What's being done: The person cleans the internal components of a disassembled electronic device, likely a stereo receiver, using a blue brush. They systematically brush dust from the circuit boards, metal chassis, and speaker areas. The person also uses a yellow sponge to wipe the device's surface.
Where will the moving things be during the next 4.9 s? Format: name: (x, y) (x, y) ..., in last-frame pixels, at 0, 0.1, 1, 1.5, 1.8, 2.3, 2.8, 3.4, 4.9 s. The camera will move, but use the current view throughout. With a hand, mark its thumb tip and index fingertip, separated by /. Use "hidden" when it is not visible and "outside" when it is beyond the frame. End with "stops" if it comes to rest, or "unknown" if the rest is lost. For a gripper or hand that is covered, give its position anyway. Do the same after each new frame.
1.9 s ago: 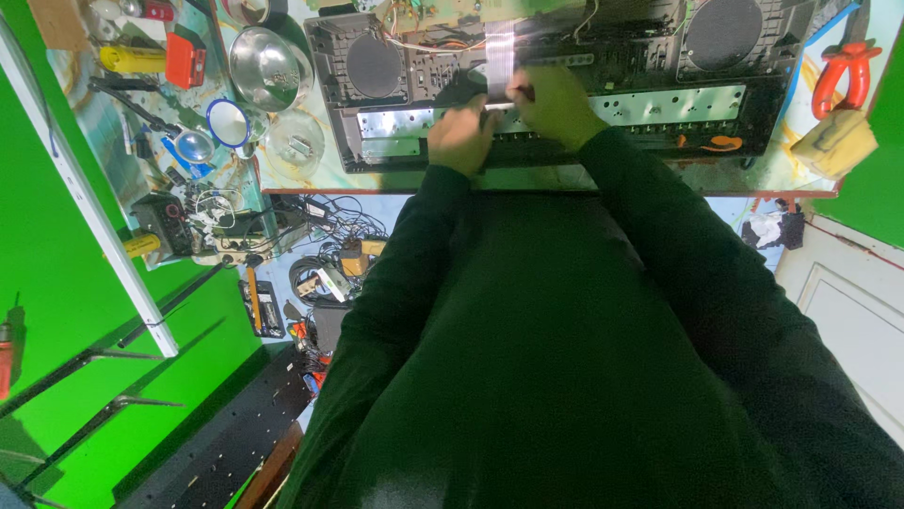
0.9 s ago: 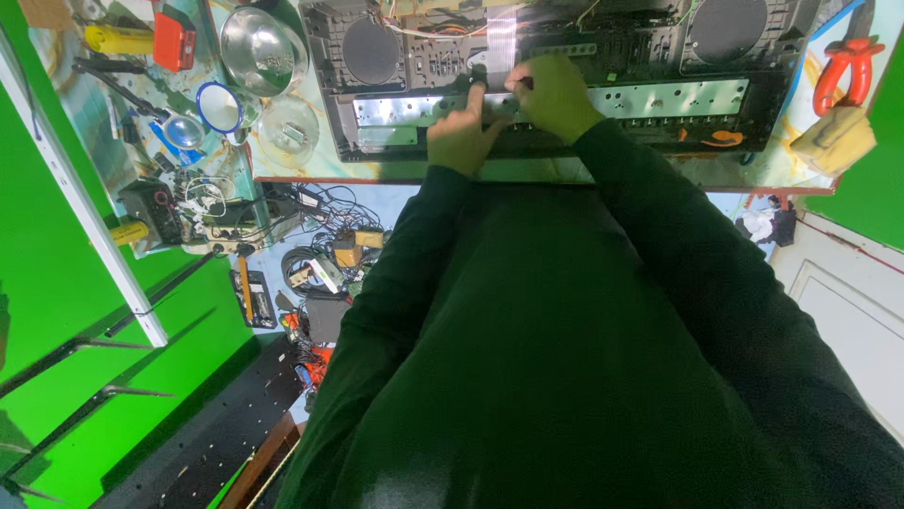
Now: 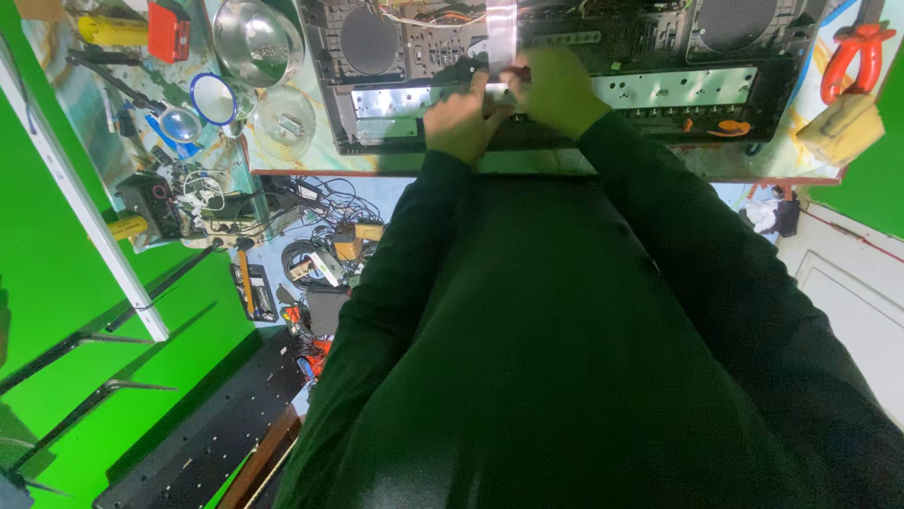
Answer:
left hand: (514, 112)/(477, 72) (502, 112)/(472, 72) (499, 111)/(477, 69) (498, 113)/(474, 76) (498, 116)/(474, 78) (490, 104)/(476, 76) (479, 117)/(446, 83) (441, 133)/(419, 96) (426, 154)/(409, 100)
right hand: (505, 78)/(515, 82) (501, 94)/(519, 76) (522, 128)/(531, 75) (524, 124)/(527, 75) (524, 117)/(531, 80) (524, 118)/(527, 72) (527, 122)/(529, 81) (519, 131)/(540, 91) (442, 150)/(451, 101)

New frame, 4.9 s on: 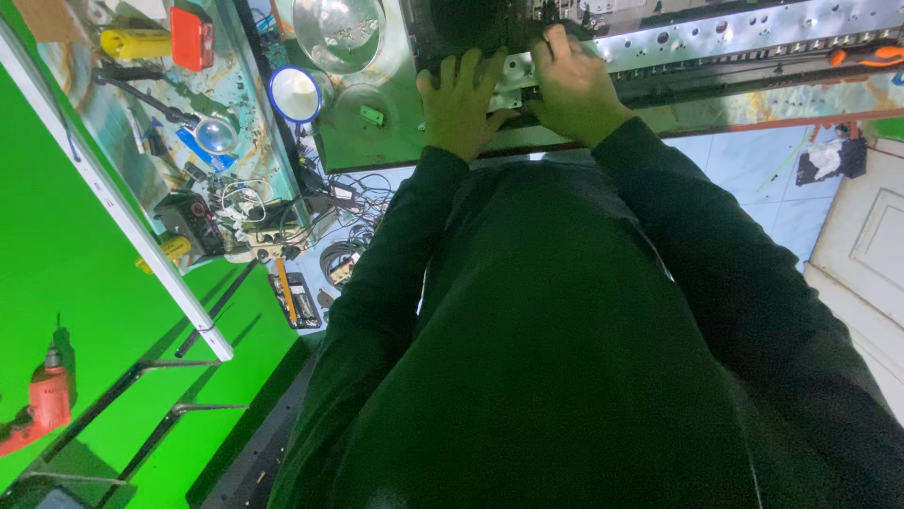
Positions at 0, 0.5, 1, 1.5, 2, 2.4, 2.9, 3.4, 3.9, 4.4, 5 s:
left hand: (515, 110)/(499, 49) (515, 112)/(497, 54) (575, 63)/(573, 27) (572, 61)/(559, 18) (572, 61)/(559, 25) (574, 58)/(566, 14) outside outside outside outside outside
right hand: (530, 103)/(543, 44) (540, 87)/(553, 47) (623, 10)/(640, 10) (620, 7)/(625, 14) (615, 9)/(620, 11) (623, 3)/outside outside outside outside outside outside

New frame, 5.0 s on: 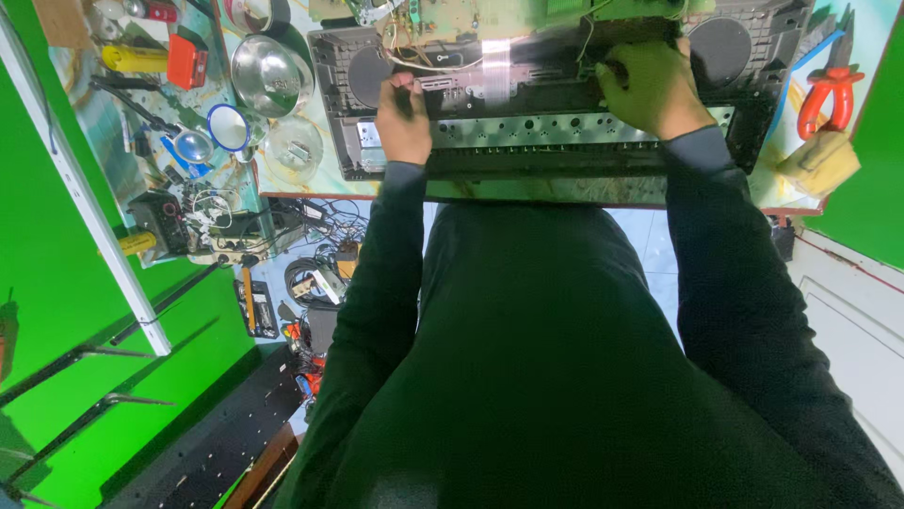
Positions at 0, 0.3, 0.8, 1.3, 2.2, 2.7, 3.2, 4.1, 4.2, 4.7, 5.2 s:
long brown circuit board: (534, 59) (536, 57) (538, 57) (529, 54) (530, 59) (533, 56) (530, 53) (796, 71) stops
left hand: (414, 85)/(408, 76) (416, 86)/(417, 83) (412, 85)/(411, 82) (417, 82)/(415, 82) (419, 86)/(413, 76) (427, 86)/(419, 77) (419, 90)/(398, 68) (426, 100)/(426, 117) (431, 113)/(434, 122) (422, 182)/(415, 138) (564, 243)/(597, 178)
right hand: (602, 73)/(614, 75) (604, 67)/(606, 62) (596, 78)/(605, 61) (603, 77)/(609, 60) (605, 80)/(610, 59) (609, 77)/(614, 56) (591, 76)/(597, 54) (618, 91)/(621, 103) (624, 106)/(616, 103) (566, 200)/(567, 157) (566, 276)/(586, 214)

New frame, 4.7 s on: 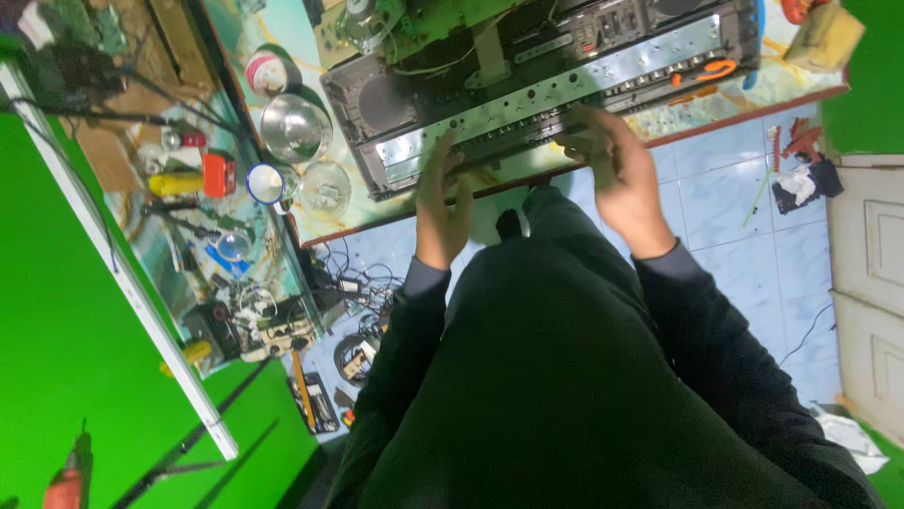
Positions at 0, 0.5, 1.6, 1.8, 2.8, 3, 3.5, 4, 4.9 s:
blue cleaning brush: (760, 17) (760, 17) (760, 17) (760, 17) hidden hidden hidden outside (710, 195)
left hand: (460, 183)/(445, 145) (610, 170)/(614, 112) outside outside outside outside outside outside (683, 231)/(689, 241)
right hand: (593, 146)/(580, 110) (624, 199)/(616, 148) outside outside outside outside outside outside (734, 213)/(708, 192)

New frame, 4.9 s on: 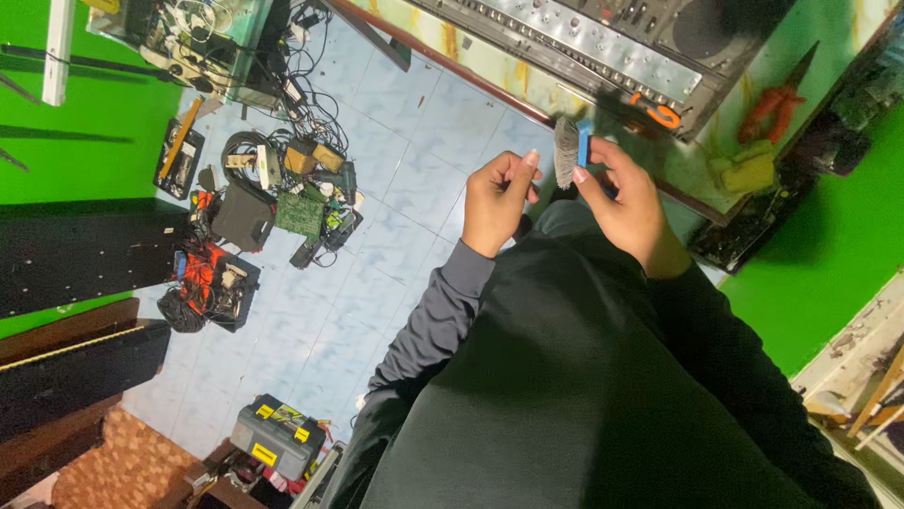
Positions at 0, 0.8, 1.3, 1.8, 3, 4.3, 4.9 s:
blue cleaning brush: (579, 151) outside outside outside outside outside outside
left hand: (535, 158)/(534, 180) (479, 33)/(482, 23) outside outside outside outside outside
right hand: (579, 174)/(580, 144) (551, 21)/outside outside outside outside outside outside

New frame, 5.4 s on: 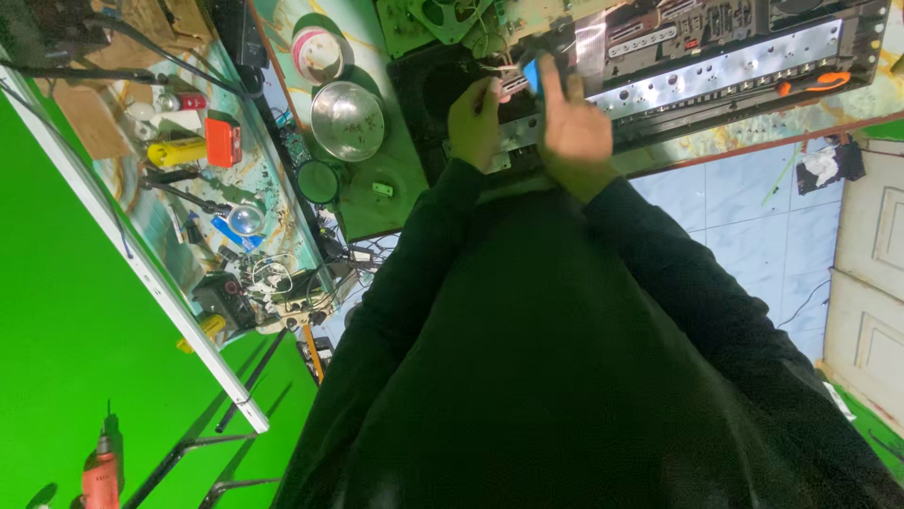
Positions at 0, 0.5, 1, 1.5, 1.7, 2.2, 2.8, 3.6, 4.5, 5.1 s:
blue cleaning brush: (535, 76) (549, 73) (540, 78) (514, 99) (511, 100) (529, 88) (570, 78) (571, 77) (575, 75) (585, 75)
long brown circuit board: (607, 24) (598, 25) (593, 30) (587, 31) (585, 31) (581, 32) (593, 25) (601, 19) stops
left hand: (496, 82)/(500, 77) (498, 86)/(504, 81) (498, 88)/(502, 84) (495, 84)/(498, 78) (480, 79)/(499, 88) (488, 86)/(511, 89) (507, 81)/(495, 59) (506, 84)/(503, 53) (509, 78)/(502, 58) (499, 76)/(503, 62)
right hand: (558, 101)/(553, 55) (557, 98)/(575, 44) (552, 90)/(560, 53) (520, 113)/(527, 76) (529, 117)/(523, 74) (532, 104)/(548, 61) (567, 107)/(604, 53) (568, 106)/(601, 58) (572, 105)/(605, 57) (581, 105)/(612, 63)

